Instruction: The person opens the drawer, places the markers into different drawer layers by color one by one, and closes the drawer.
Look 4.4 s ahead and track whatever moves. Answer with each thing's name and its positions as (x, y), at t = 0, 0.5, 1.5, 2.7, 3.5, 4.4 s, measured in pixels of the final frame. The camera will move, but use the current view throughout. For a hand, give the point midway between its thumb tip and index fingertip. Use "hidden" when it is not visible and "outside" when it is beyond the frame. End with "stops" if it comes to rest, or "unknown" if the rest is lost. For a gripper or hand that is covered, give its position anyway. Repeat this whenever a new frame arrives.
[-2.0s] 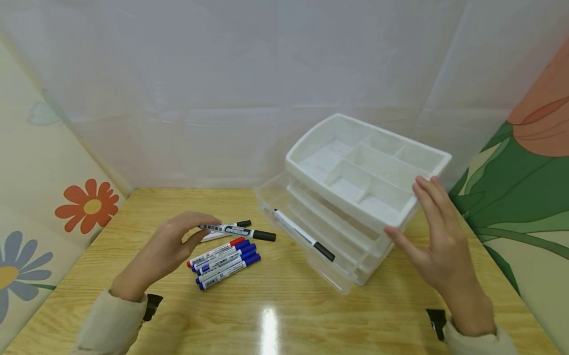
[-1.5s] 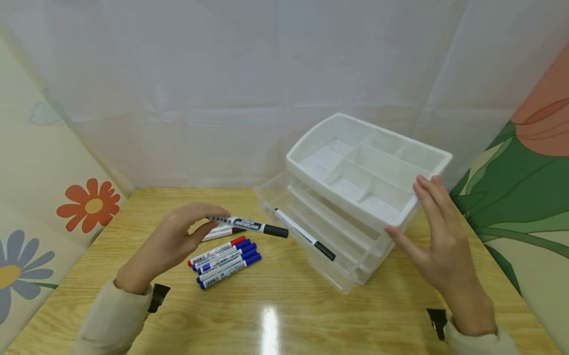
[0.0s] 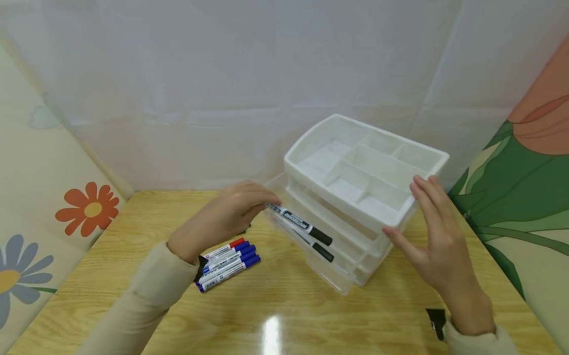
left hand: (277, 207) (288, 209) (293, 206) (288, 202) (260, 209) unknown

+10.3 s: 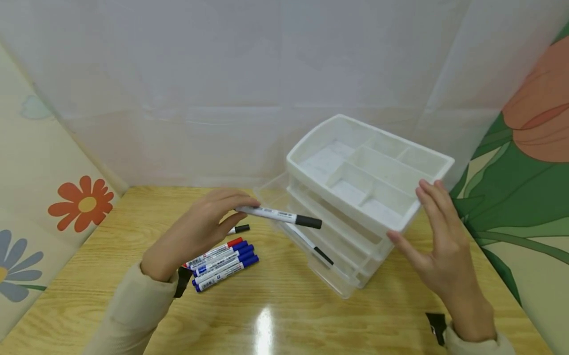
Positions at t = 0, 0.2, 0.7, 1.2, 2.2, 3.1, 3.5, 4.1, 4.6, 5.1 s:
white marker with black cap: (279, 216) (287, 219) (299, 219) (307, 225) (308, 226) (321, 213) stops
left hand: (256, 215) (265, 214) (278, 211) (290, 210) (294, 209) (291, 205) (287, 202) (272, 202) (258, 199) (246, 205)

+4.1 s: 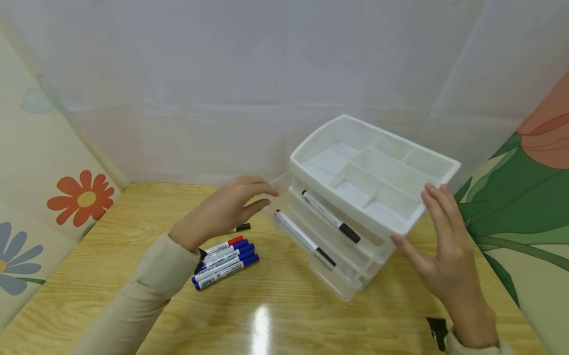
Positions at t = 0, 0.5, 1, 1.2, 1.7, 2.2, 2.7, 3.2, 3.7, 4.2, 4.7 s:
left hand: (277, 202) (263, 199) (249, 204) (242, 207) (235, 210) (228, 215) (221, 217) (216, 220) (214, 223) (212, 227) (211, 231)

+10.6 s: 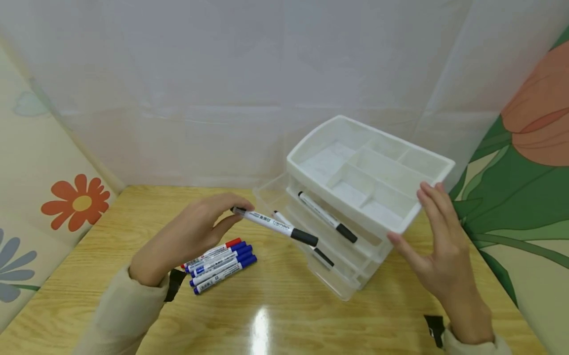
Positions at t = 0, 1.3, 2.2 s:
white marker with black cap: (275, 225) (309, 222) (312, 225)
left hand: (250, 218) (293, 206) (294, 207)

